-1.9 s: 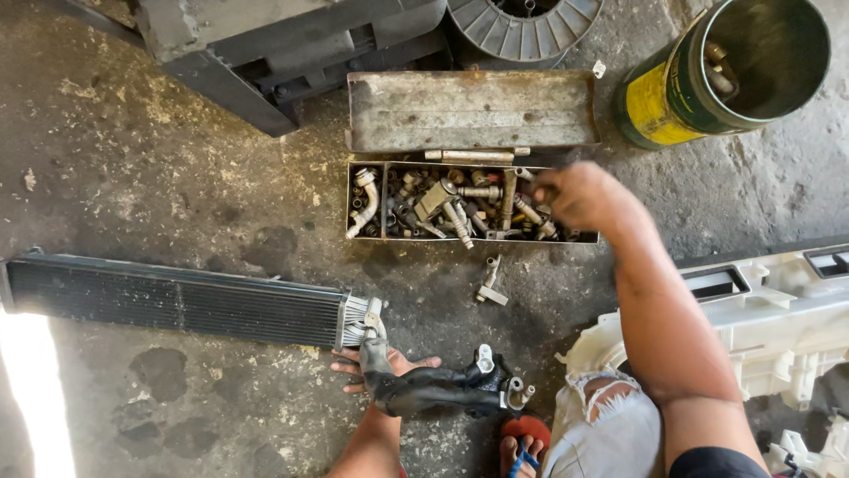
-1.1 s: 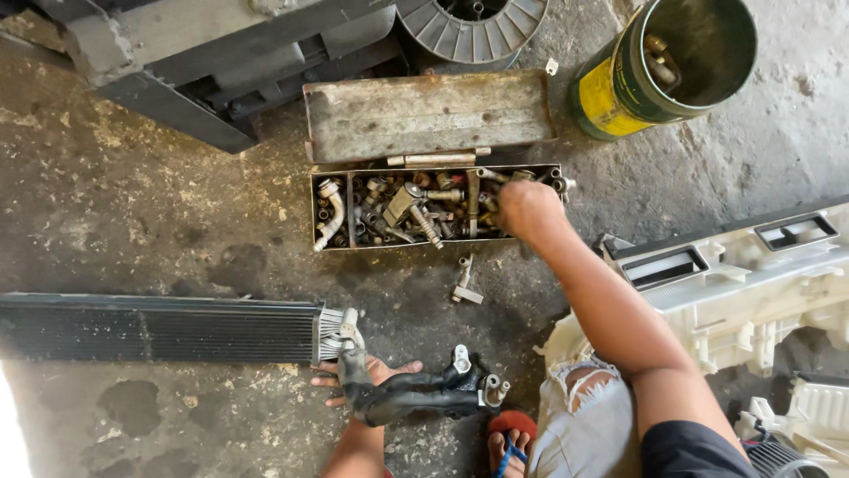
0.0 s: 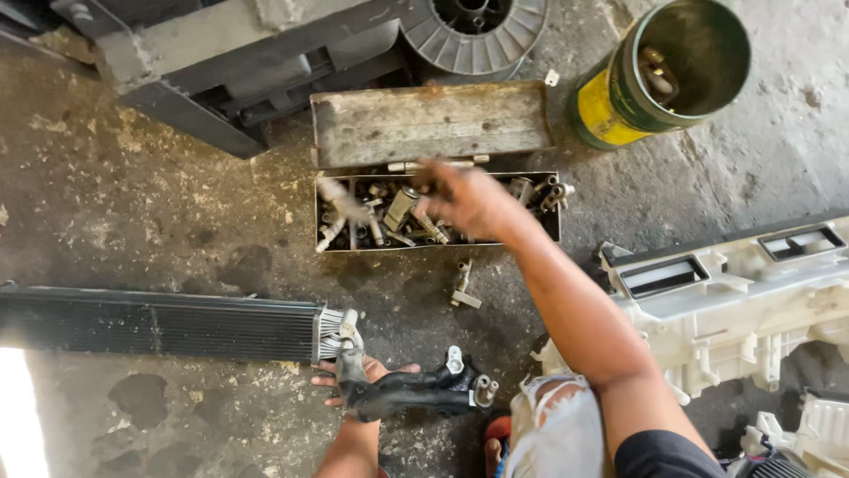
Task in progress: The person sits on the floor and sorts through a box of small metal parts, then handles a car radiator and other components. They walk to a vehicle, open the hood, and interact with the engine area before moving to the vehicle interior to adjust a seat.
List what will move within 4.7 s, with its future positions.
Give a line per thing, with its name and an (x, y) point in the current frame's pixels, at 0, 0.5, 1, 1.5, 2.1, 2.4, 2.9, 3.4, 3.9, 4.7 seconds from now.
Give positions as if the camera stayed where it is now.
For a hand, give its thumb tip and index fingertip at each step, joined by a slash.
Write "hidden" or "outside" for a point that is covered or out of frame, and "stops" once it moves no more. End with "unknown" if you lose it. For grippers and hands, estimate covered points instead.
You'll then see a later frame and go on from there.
black radiator core with hoses: (199, 328) (220, 332) (209, 334) stops
straight metal fitting with side port: (342, 200) (204, 201) stops
U-shaped metal pipe fitting: hidden (565, 211) (597, 241) (436, 204) (403, 185) stops
elbow fitting with ribbed sleeve: hidden hidden hidden hidden (579, 172) (484, 120) (449, 127) stops
metal valve block with pipe: (520, 191) (520, 191) (520, 191) (520, 191) (520, 191) (520, 191) (542, 168) (502, 105) stops
small barbed elbow fitting: hidden hidden hidden hidden hidden hidden hidden (502, 205) (561, 186) (578, 184)
left hand: (412, 350)/(344, 354) (414, 413)/(376, 366) (463, 373)/(425, 334) (351, 209)/(330, 228) (349, 188)/(324, 201) (349, 183)/(327, 202) (346, 184)/(321, 202) (344, 182)/(315, 198) (344, 182)/(312, 196) (346, 185)/(319, 201)
right hand: (415, 207)/(421, 160) (561, 231)/(597, 215) (611, 274)/(616, 281) (584, 220)/(579, 205) (607, 169)/(621, 159) (546, 166)/(571, 150) (548, 151)/(566, 139) (502, 217)/(514, 190) (550, 190)/(560, 166) (476, 224)/(486, 220)

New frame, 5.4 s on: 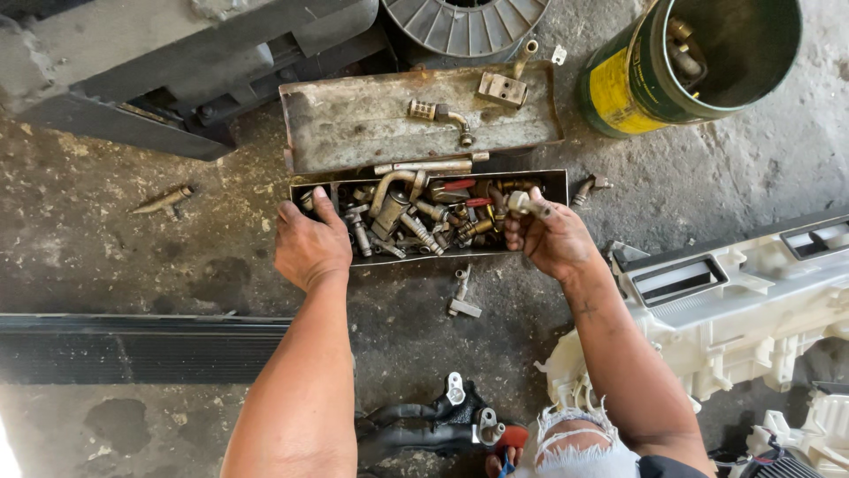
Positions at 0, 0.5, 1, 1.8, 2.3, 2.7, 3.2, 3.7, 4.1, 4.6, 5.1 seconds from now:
silver flanged pipe fitting: (528, 204) (543, 197) (584, 197) (586, 221) (588, 236) stops
round-headed metal valve fitting: hidden hidden hidden (539, 222) (592, 209) (594, 222) stops
short metal connector: hidden hidden hidden hidden hidden (527, 205) (611, 218) stops
right hand: (535, 191)/(517, 208) (537, 196)/(534, 219) (611, 182)/(622, 210) (543, 214)/(547, 208) (611, 190)/(620, 193) (534, 212)/(538, 208) (615, 193)/(622, 184) (529, 211)/(533, 190) (492, 213)/(498, 176) (517, 231)/(495, 206) (488, 212)/(483, 186)

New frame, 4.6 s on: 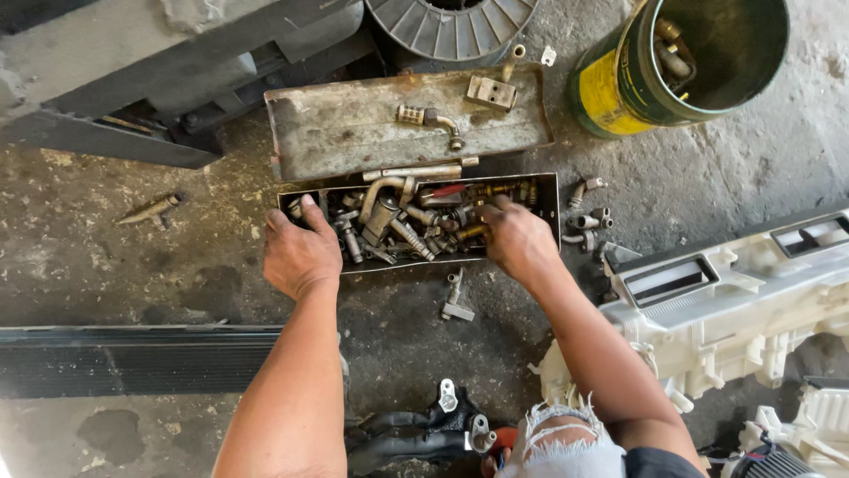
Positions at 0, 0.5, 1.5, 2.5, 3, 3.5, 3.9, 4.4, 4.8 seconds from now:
black radiator core with hoses: (172, 361) (172, 361) (172, 361) (167, 458) outside outside outside outside outside
small metal plug fitting: hidden hidden (505, 304) outside (465, 469) outside (460, 470) (453, 426) (461, 449)
left hand: (307, 197)/(275, 213) (306, 196)/(279, 214) (320, 222)/(294, 234) (444, 403)/(452, 414) (462, 465)/(456, 458) outside/(464, 431) outside/(469, 415) (455, 473)/(444, 421) (461, 476)/(467, 412)
right hand: (507, 239)/(486, 213) (478, 220)/(472, 194) (493, 311)/(505, 290) outside/(451, 470) (470, 452)/(471, 441) (454, 462)/outside (454, 463)/(440, 455) (447, 408)/(442, 412) (464, 408)/(464, 404)

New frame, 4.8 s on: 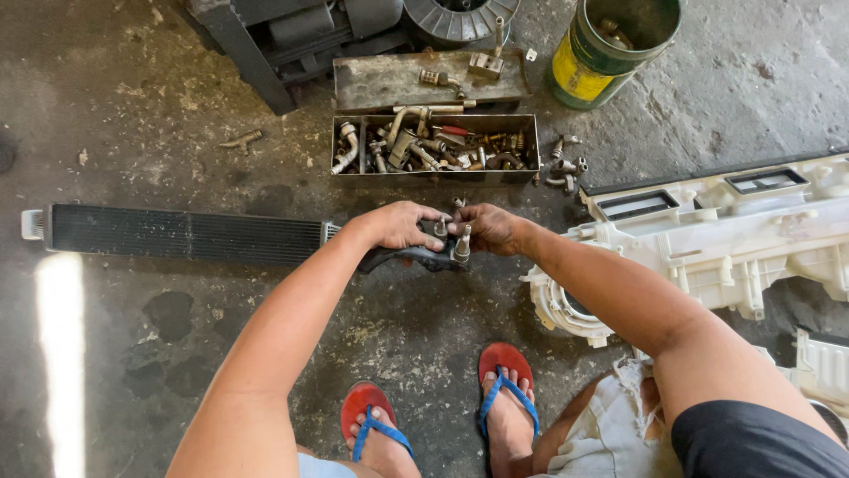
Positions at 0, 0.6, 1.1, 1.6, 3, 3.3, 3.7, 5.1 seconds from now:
black radiator core with hoses: (222, 236) (227, 228) (240, 92) hidden hidden hidden hidden hidden
small metal plug fitting: (442, 227) (440, 219) (441, 131) hidden hidden hidden hidden hidden
small dark bolt: hidden hidden (473, 56) hidden hidden hidden hidden outside
left hand: (441, 251)/(450, 221) (442, 245)/(442, 215) (464, 59)/(449, 25) unknown
right hand: (449, 224)/(450, 228) (444, 211)/(444, 218) (488, 69)/(496, 73) unknown

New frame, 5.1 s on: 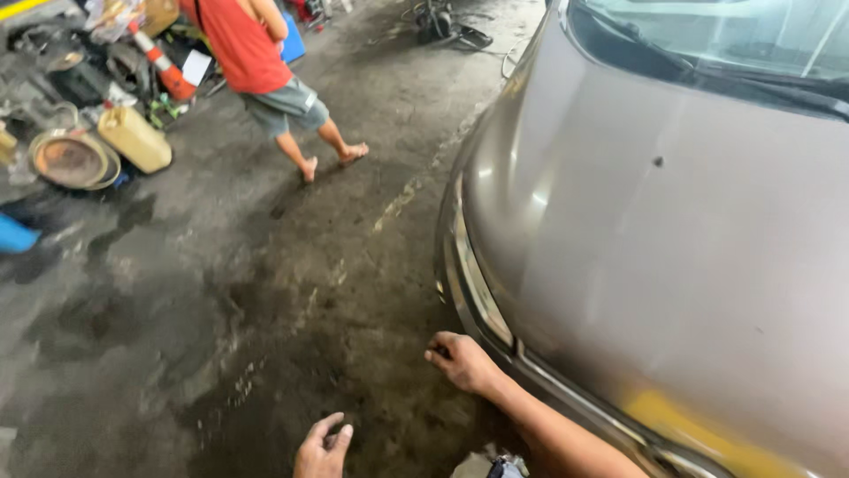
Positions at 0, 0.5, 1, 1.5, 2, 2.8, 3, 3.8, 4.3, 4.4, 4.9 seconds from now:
small dark bolt: (438, 349) (399, 203) (383, 92) (418, 58) outside outside outside outside outside outside outside
left hand: (347, 425)/(337, 418) (337, 208)/(336, 205) (337, 113)/(338, 114) (376, 34)/(378, 36) outside outside outside outside outside outside outside
right hand: (427, 356)/(434, 352) (390, 201)/(395, 203) (375, 90)/(379, 94) (413, 55)/(414, 61) outside outside outside outside outside outside outside

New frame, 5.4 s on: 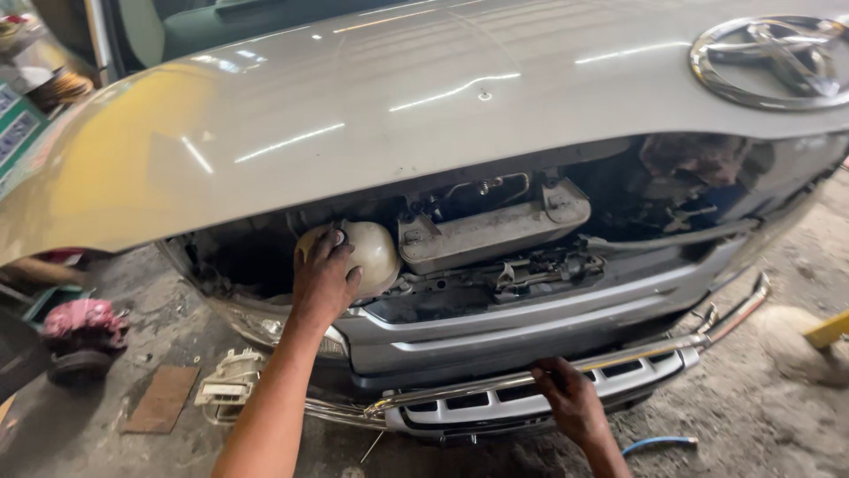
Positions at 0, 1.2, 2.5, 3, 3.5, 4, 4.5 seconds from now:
small dark bolt: (548, 376) hidden hidden (449, 278) (432, 262) hidden hidden
left hand: (360, 271)/(351, 249) (337, 136)/(334, 142) (362, 151)/(363, 146) (445, 279)/(456, 271) (423, 270)/(422, 260) (343, 226)/(329, 218) (142, 346)/(139, 342)
right hand: (537, 372)/(535, 370) (550, 373)/(546, 370) (530, 360)/(526, 359) (447, 288)/(449, 270) (437, 271)/(434, 257) (356, 152)/(357, 148) (296, 259)/(285, 234)

